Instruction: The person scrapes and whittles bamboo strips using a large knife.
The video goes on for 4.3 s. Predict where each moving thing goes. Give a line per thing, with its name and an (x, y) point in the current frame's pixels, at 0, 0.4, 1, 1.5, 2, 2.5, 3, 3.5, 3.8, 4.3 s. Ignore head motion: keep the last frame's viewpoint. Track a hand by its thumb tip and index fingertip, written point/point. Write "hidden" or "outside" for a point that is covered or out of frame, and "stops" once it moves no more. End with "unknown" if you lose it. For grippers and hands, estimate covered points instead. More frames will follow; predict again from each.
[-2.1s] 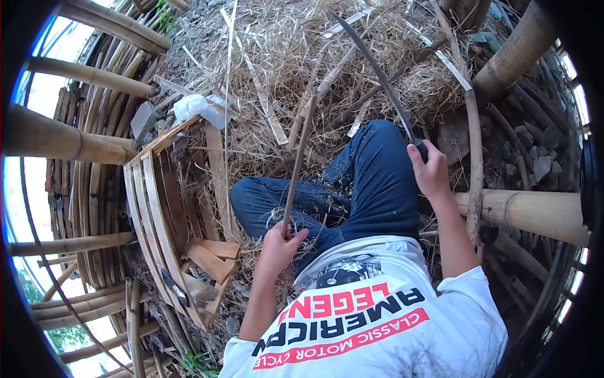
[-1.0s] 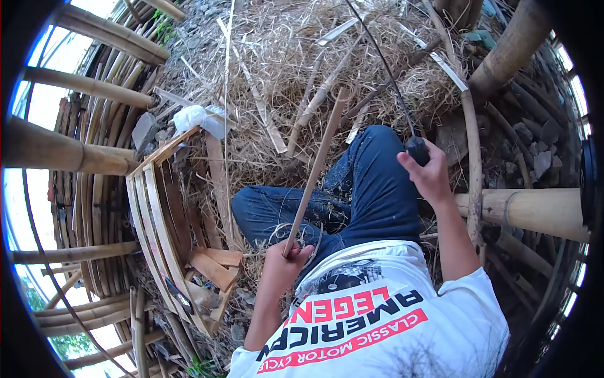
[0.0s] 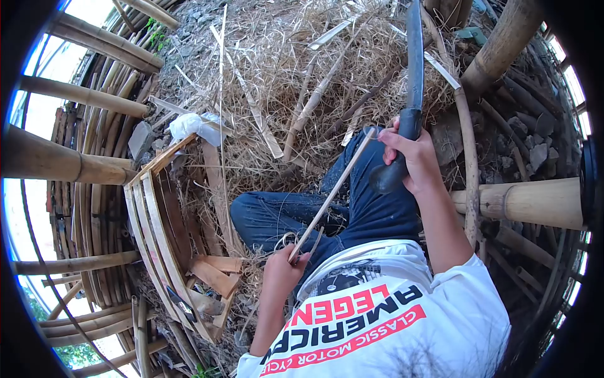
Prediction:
large knife with black handle: (414, 90) (415, 95) (437, 97) (419, 99) (291, 122) (315, 126) (314, 126) (294, 159) (314, 120) (344, 96)
flat bamboo strip: (317, 217) (318, 219) (300, 218) (293, 204) (318, 213) (322, 219) (322, 221) (314, 213) (314, 213) (314, 203)
left hand: (310, 256)/(292, 262) (310, 257)/(292, 263) (287, 257)/(276, 262) (309, 258)/(288, 263) (323, 270)/(304, 270) (320, 274)/(303, 273) (320, 279)/(302, 277) (322, 273)/(299, 274) (320, 272)/(300, 273) (321, 266)/(299, 265)
right hand: (381, 133)/(394, 126) (382, 139)/(393, 130) (406, 145)/(416, 135) (382, 168)/(393, 166) (371, 174)/(376, 159) (389, 165)/(395, 153) (391, 161)/(394, 146) (372, 171)/(376, 163) (388, 155)/(391, 149) (396, 157)/(403, 148)

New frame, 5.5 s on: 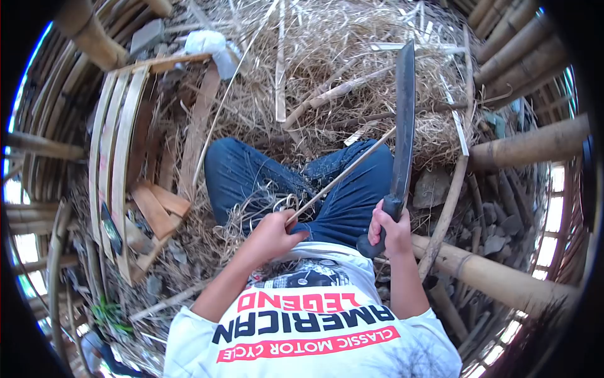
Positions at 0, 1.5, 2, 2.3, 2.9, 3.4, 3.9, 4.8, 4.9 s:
large knife with black handle: (403, 151) (360, 138) (307, 176) (332, 154) (409, 138) (425, 125) (311, 165) (302, 173) (303, 173)
flat bamboo strip: (319, 196) (321, 205) (336, 177) (320, 191) (324, 205) (337, 180) stops
left hand: (307, 236)/(288, 231) (313, 217)/(305, 218) (314, 206)/(311, 209) (307, 208)/(303, 211) (296, 229)/(294, 225) (319, 208)/(314, 218) (321, 208)/(314, 221) (319, 224)/(304, 219) (319, 225)/(304, 219)
right hand: (374, 209)/(378, 215) (383, 198)/(390, 192) (363, 216)/(368, 210) (375, 207)/(381, 200) (418, 182)/(421, 180) (401, 194)/(405, 187) (344, 227)/(350, 223) (345, 219)/(363, 204) (345, 220)/(364, 204)

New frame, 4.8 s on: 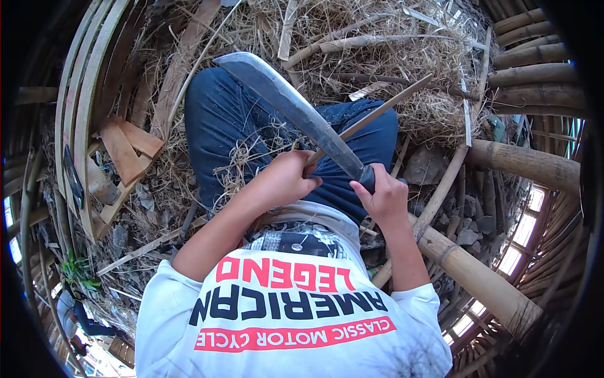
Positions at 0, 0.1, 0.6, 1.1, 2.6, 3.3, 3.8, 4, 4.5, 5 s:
large knife with black handle: (307, 120) (307, 120) (312, 123) (360, 101) (314, 137) (312, 138) (360, 116) (390, 110) (407, 110) (440, 126)
flat bamboo strip: (346, 134) (346, 135) (348, 137) (329, 148) (360, 139) (344, 141) (340, 146) (339, 152) (332, 155) (329, 151)
left hand: (318, 184)/(302, 175) (319, 185)/(302, 176) (316, 189)/(302, 180) (305, 195)/(289, 187) (326, 187)/(308, 181) (317, 186)/(302, 179) (314, 188)/(298, 183) (315, 190)/(300, 185) (310, 194)/(293, 187) (308, 194)/(287, 185)
right hand: (349, 183)/(370, 170) (349, 184)/(371, 170) (352, 184)/(375, 173) (380, 166)/(396, 167) (355, 187)/(381, 183) (349, 179)/(375, 175) (385, 171)/(404, 173) (406, 166)/(419, 171) (416, 157)/(425, 165) (428, 167)/(419, 180)

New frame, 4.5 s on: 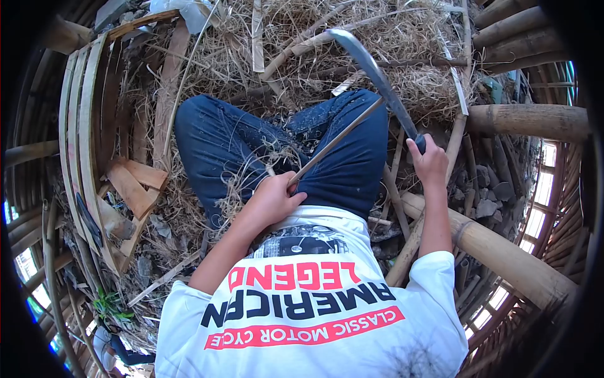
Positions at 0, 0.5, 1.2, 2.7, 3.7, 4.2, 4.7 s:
large knife with black handle: (389, 93) (427, 101) (266, 160) (362, 104) (264, 154) (269, 155) (272, 158)
flat bamboo strip: (319, 156) (315, 153) (313, 148) (314, 165) (299, 148) (301, 154) (300, 155)
left hand: (305, 198)/(287, 194) (303, 199)/(281, 194) (300, 198)/(300, 181) (294, 189)/(286, 191) (283, 178)/(275, 171) (288, 182)/(280, 170) (289, 182)/(280, 169)
right hand: (408, 139)/(421, 145) (423, 147)/(418, 162) (315, 198)/(334, 188) (382, 148)/(395, 155) (305, 198)/(326, 194) (311, 200)/(335, 195) (313, 198)/(335, 191)

